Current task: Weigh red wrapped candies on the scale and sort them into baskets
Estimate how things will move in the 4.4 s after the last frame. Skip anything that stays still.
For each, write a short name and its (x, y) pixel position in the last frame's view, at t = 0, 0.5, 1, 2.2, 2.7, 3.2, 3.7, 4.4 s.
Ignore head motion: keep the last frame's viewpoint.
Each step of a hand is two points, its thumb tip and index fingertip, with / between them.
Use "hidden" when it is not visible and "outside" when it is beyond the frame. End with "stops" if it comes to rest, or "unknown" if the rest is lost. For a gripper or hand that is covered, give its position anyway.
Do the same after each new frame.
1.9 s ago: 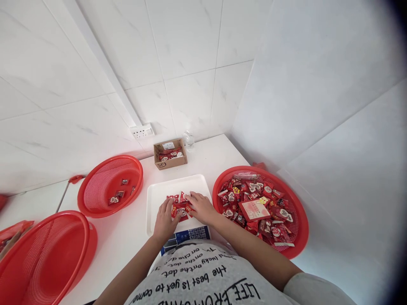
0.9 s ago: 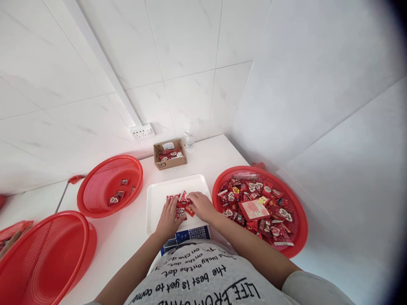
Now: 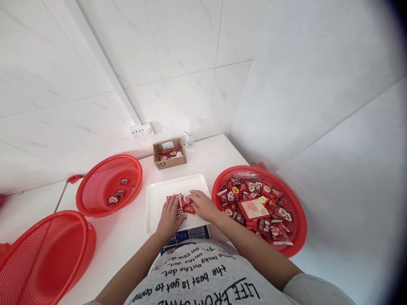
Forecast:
left hand: (184, 214)/(180, 196) (190, 218)/(193, 210) (186, 219)/(188, 209) (180, 219)/(179, 206) (179, 219)/(179, 205) (174, 219)/(175, 211) (165, 213)/(164, 203) unknown
right hand: (194, 203)/(186, 198) (225, 201)/(222, 193) (226, 202)/(226, 190) (232, 203)/(225, 197) (244, 210)/(235, 206) (232, 219)/(227, 207) (225, 226)/(225, 219) (224, 226)/(224, 225)

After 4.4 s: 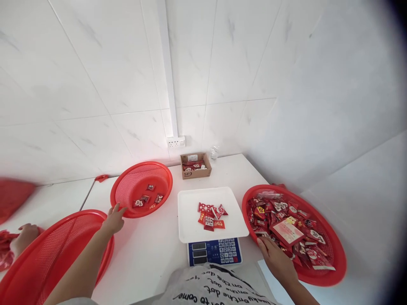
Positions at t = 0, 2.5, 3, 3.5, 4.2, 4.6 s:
bunch of red wrapped candies: (209, 216) (209, 216) (209, 216) (209, 216) (209, 211) (164, 190)
orange wrapped candy: (219, 225) (219, 225) (219, 225) (219, 225) (217, 217) (167, 204)
right hand: (259, 240)/(256, 240) (256, 243)/(256, 233) (275, 257)/(266, 243) (273, 254)/(266, 243) stops

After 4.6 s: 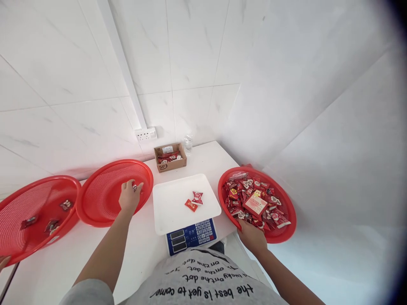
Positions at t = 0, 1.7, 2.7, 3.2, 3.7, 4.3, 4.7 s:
bunch of red wrapped candies: (134, 187) (129, 199) stops
orange wrapped candy: hidden hidden hidden hidden hidden (197, 192) (174, 199)
dark red candy packet: hidden hidden hidden hidden (249, 193) (212, 187) (200, 203)
left hand: (142, 182)/(135, 180) (146, 197)/(139, 189) (167, 206)/(166, 202) (171, 208)/(171, 204) (171, 209)/(172, 205) (174, 213)/(177, 209) (176, 216)/(179, 211)
right hand: (240, 226)/(235, 220) (232, 200)/(229, 187) (235, 200)/(235, 193) (249, 187)/(250, 183) (248, 185)/(250, 182) (209, 191)/(210, 188) (202, 207)/(200, 199)

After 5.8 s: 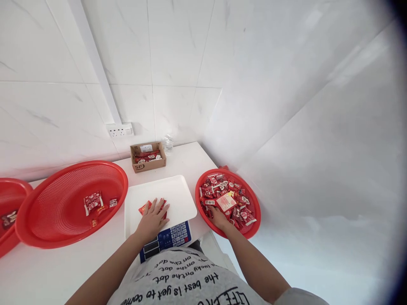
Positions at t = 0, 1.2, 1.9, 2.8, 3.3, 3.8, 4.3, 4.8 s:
red and yellow wrapped candy: hidden hidden (185, 196) (169, 213) stops
left hand: (167, 218)/(169, 206) (157, 224)/(159, 216) (156, 227)/(158, 219) (152, 227)/(155, 218) (172, 233)/(174, 234) (172, 235)/(173, 234) (170, 238)/(172, 234) (166, 240)/(169, 234)
right hand: (209, 219)/(206, 205) (204, 193)/(202, 190) (183, 197)/(182, 195) (183, 208)/(183, 201) (170, 224)/(168, 219) (204, 202)/(205, 208) (207, 214)/(207, 207) (209, 206)/(207, 207)

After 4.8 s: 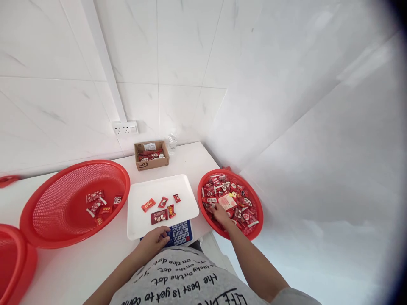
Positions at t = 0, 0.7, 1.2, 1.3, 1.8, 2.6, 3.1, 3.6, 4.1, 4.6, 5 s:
red plastic mesh basket: (13, 264) (13, 264) (13, 264) (13, 264) (13, 264) (13, 264) (13, 264) (13, 264) (13, 264) outside outside
red plastic mesh basket: (76, 203) (76, 203) (76, 203) (76, 203) (76, 203) (76, 203) (76, 203) (76, 203) (76, 203) (58, 243) (33, 301)
dark red candy packet: (159, 216) (159, 216) (155, 213) (155, 213) (151, 210) (146, 209) (148, 205) (151, 201) (154, 204) stops
small white wrapped candy: (212, 208) (163, 194) hidden hidden hidden hidden hidden (172, 207) stops
left hand: (168, 237)/(171, 232) (162, 230)/(166, 224) (169, 206)/(162, 190) (172, 204)/(165, 188) (172, 202)/(175, 194) (172, 205)/(172, 196) (171, 208)/(174, 199) (171, 213)/(173, 198) unknown
right hand: (211, 205)/(209, 207) (190, 200)/(188, 192) (201, 211)/(202, 201) (201, 211)/(202, 201) (201, 210)/(203, 202) stops

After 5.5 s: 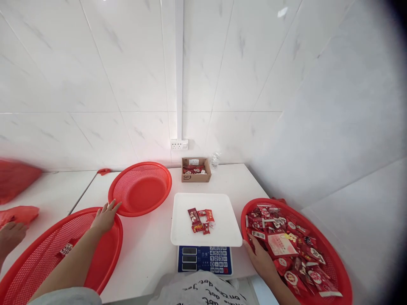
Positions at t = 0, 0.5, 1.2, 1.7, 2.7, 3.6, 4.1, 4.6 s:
red plastic mesh basket: (141, 189) (150, 184) stops
orange wrapped candy: (205, 213) (205, 213) (205, 213) (205, 213) hidden (216, 219) (209, 208) hidden
dark red candy packet: (193, 216) (193, 216) (203, 218) (190, 211) (161, 196) stops
left hand: (107, 220)/(120, 203) (140, 209)/(140, 203) (207, 226)/(207, 217) (173, 189)/(174, 189) (219, 226)/(218, 219) (211, 219)/(209, 219) (205, 208)/(204, 212) (207, 224)/(209, 223)

